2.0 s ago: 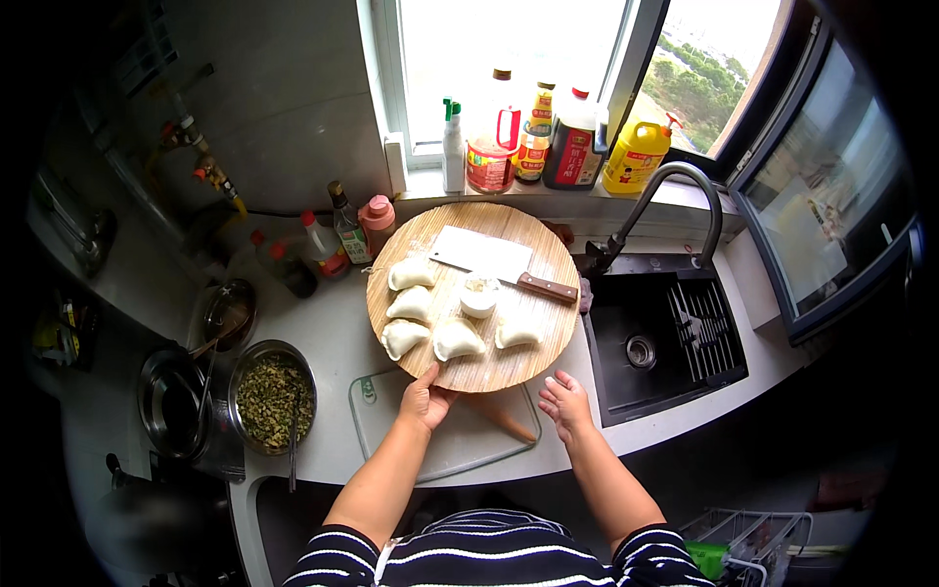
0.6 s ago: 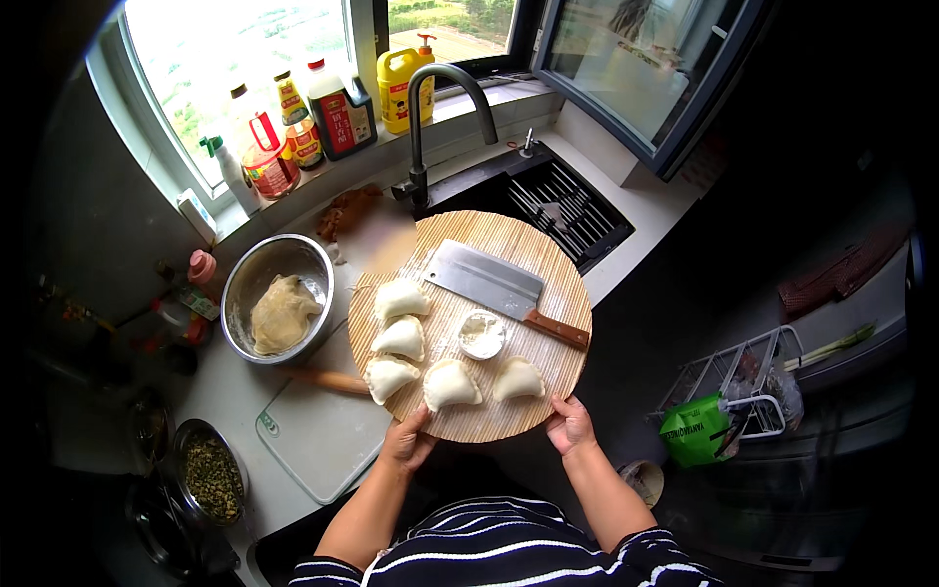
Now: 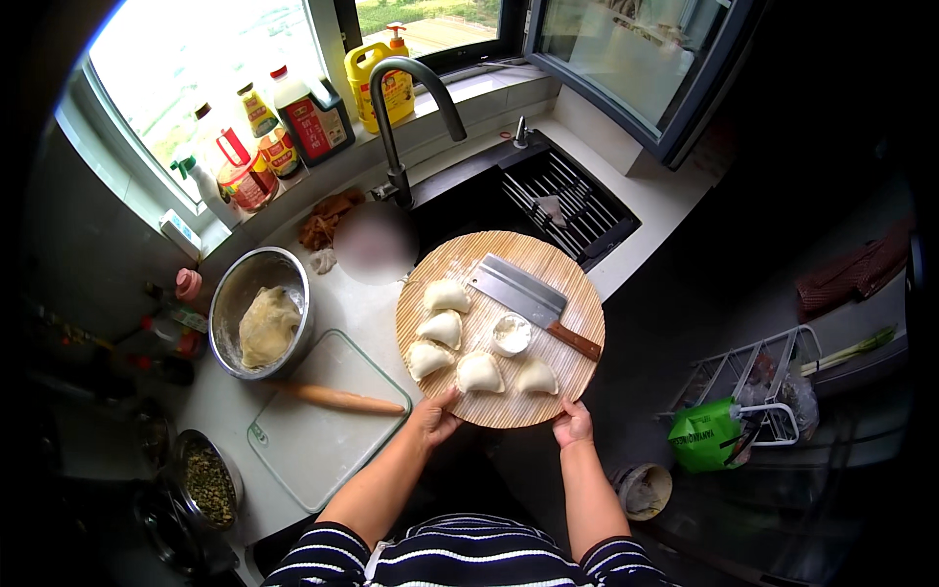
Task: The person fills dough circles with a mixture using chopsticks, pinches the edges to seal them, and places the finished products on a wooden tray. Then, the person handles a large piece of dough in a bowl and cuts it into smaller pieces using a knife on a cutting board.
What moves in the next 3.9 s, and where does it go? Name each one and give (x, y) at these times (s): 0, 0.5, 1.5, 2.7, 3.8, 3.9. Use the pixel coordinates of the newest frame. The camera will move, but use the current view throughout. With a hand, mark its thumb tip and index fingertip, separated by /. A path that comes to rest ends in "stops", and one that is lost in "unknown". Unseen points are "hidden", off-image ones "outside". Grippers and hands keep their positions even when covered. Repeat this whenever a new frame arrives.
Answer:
cleaver with wooden handle: (531, 301) (531, 301) (531, 301) (491, 276) (267, 307) (262, 307)
left hand: (452, 385)/(460, 379) (457, 409)/(461, 415) (383, 455)/(386, 453) (303, 317)/(304, 307) (295, 344)/(263, 301) (295, 343)/(264, 302)
right hand: (562, 397)/(561, 385) (562, 397)/(560, 384) (597, 359)/(612, 342) (551, 323)/(553, 320) (276, 327)/(277, 295) (271, 325)/(271, 293)

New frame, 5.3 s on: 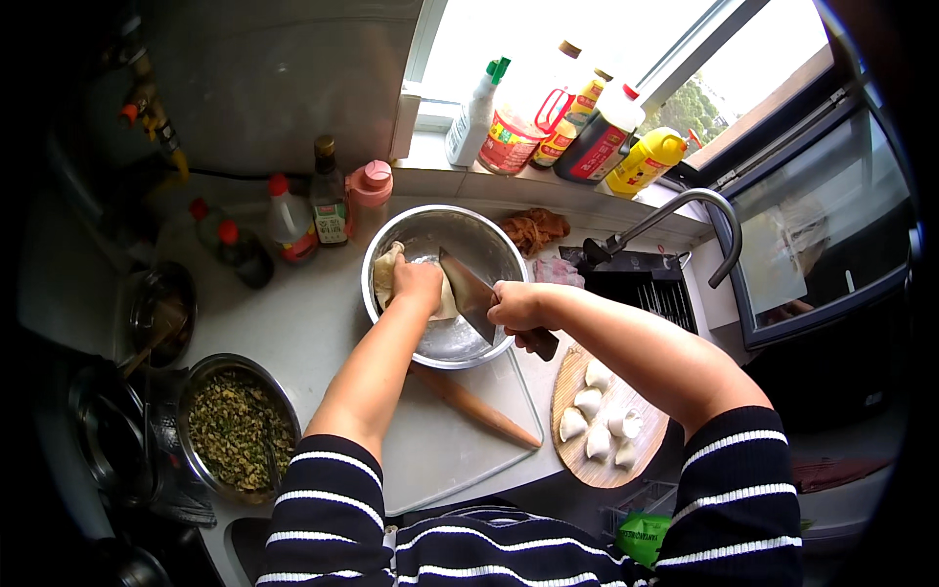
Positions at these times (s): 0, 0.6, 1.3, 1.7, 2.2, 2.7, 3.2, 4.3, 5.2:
cleaver with wooden handle: (483, 304) (497, 311) (553, 298) (636, 329) (659, 394) (643, 399) (654, 394) (650, 401) (650, 401)
small cut piece of dough: hidden hidden (457, 300) (457, 300) (457, 300) (457, 300) (457, 300) (496, 364) (442, 449)
large lump of dough: (445, 298) (436, 298) (428, 297) (419, 290) stops
damp beige cloth: (387, 274) (379, 270) (378, 270) (376, 272) (409, 281) (400, 279) (396, 277) (404, 285) (388, 279)
left hand: (432, 302)/(427, 284) (434, 312)/(420, 278) (425, 323)/(417, 257) (440, 318)/(411, 244) (467, 321)/(471, 265) (445, 332)/(448, 276) (440, 342)/(439, 282) (427, 296)/(410, 254) (413, 324)/(400, 315)
right hand: (496, 320)/(498, 321) (509, 318)/(519, 326) (576, 312)/(587, 309) (654, 388)/(652, 369) (646, 437)/(654, 417) (635, 443)/(641, 427) (661, 400)/(670, 386) (507, 366)/(490, 342) (440, 328)/(441, 318)

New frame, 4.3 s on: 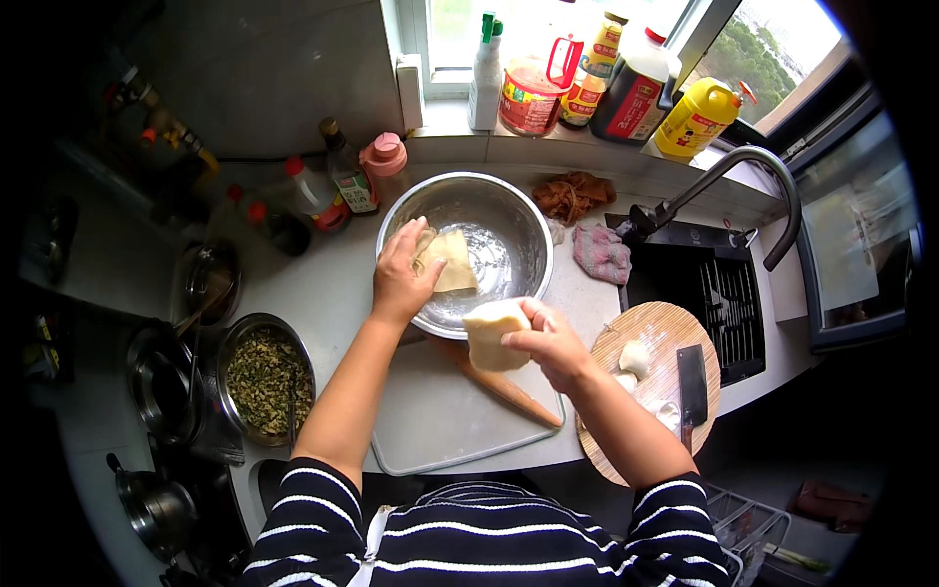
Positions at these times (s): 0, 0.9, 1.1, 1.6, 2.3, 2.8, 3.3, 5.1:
round bamboo tray with dumplings: (654, 389) (654, 389) (654, 389) (654, 389) (654, 389) (654, 389) (654, 389) (506, 277)
small cut piece of dough: (496, 335) (444, 417) stops
damp beige cloth: (423, 249) (416, 244) (414, 242) (417, 230) (412, 196) (448, 263) (459, 266) hidden
left hand: (440, 261)/(422, 219) (435, 289)/(423, 279) (426, 275)/(417, 270) (398, 205)/(402, 207) (375, 179)/(381, 179) (455, 316)/(458, 303) (580, 359)/(568, 340) (378, 204)/(403, 215)
right hand: (504, 337)/(495, 311) (456, 294)/(462, 284) (445, 279)/(447, 276) (443, 204)/(424, 243) (458, 159)/(460, 163) (502, 283)/(516, 261) (688, 436)/(695, 438) (620, 306)/(606, 312)

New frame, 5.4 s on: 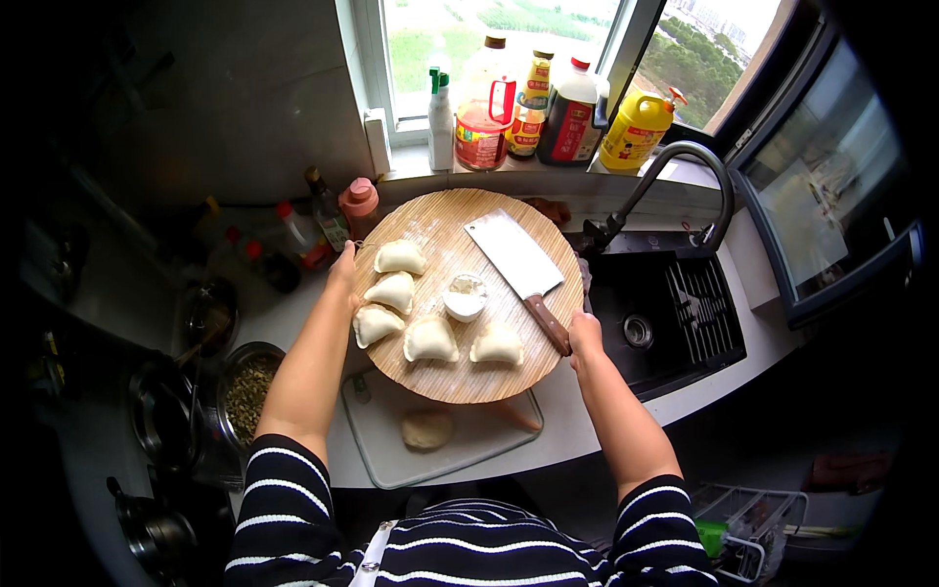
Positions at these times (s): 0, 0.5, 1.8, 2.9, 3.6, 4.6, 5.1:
small cut piece of dough: (427, 429) (427, 429) (427, 429) (423, 436) (429, 456) (421, 447) (407, 467)
left hand: (350, 241)/(375, 252) (340, 245)/(352, 257) (377, 457)/(345, 446) (375, 458)/(392, 461) (408, 452)/(423, 446) (423, 476)/(396, 448) (418, 468)/(397, 451)
right hand: (577, 304)/(565, 312) (586, 291)/(566, 302) (520, 443)/(542, 428) (437, 453)/(435, 419) (434, 422)/(417, 433) (431, 421)/(434, 417) (398, 442)/(411, 438)

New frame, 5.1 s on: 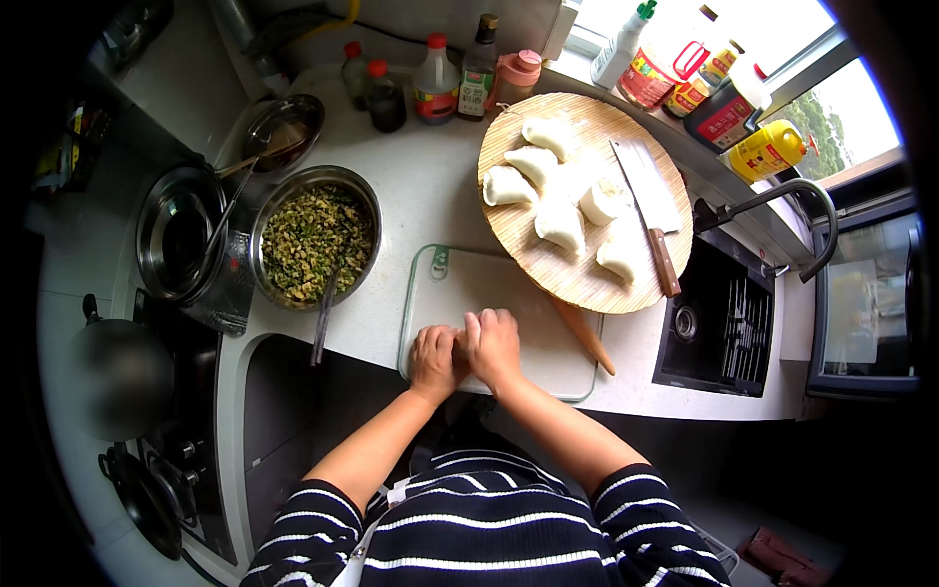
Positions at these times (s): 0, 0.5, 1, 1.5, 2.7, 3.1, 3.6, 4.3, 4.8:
small cut piece of dough: (462, 349) (461, 328) (463, 326) hidden (478, 331) (502, 290) (444, 322) (496, 323) (486, 318)
left hand: (467, 354)/(457, 329) (470, 355)/(443, 311) (474, 350)/(449, 311) (442, 339)/(447, 316) (465, 313)/(472, 306) (460, 340)/(443, 299) (420, 295)/(443, 284) (471, 339)/(444, 298) (444, 332)/(430, 298)
right hand: (465, 320)/(476, 321) (451, 307)/(467, 293) (457, 336)/(475, 323) (458, 358)/(470, 322) (497, 295)/(474, 303) (488, 319)/(508, 276) (455, 316)/(450, 296) (503, 294)/(517, 289) (470, 351)/(474, 306)

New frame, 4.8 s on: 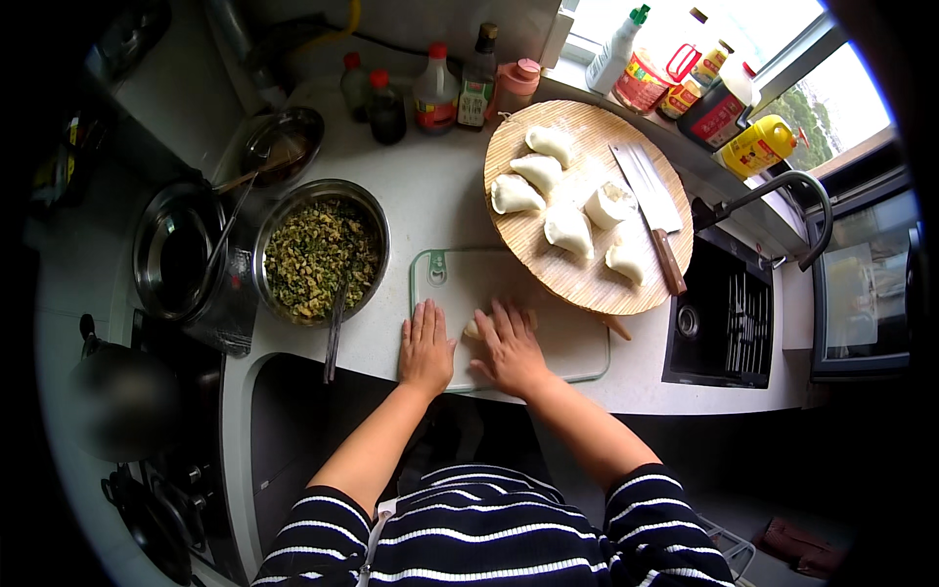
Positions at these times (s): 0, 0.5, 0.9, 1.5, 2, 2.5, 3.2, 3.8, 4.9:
small cut piece of dough: (496, 326) (484, 318) (482, 302) (491, 319) (493, 314) (517, 334) (511, 312) (499, 325) (505, 340)
right hand: (481, 360)/(483, 315) (468, 341)/(472, 304) (468, 310)/(480, 275) (486, 335)/(494, 296) (481, 328)/(493, 293) (480, 374)/(486, 334) (451, 318)/(459, 280) (498, 330)/(507, 294) (527, 351)/(533, 332)

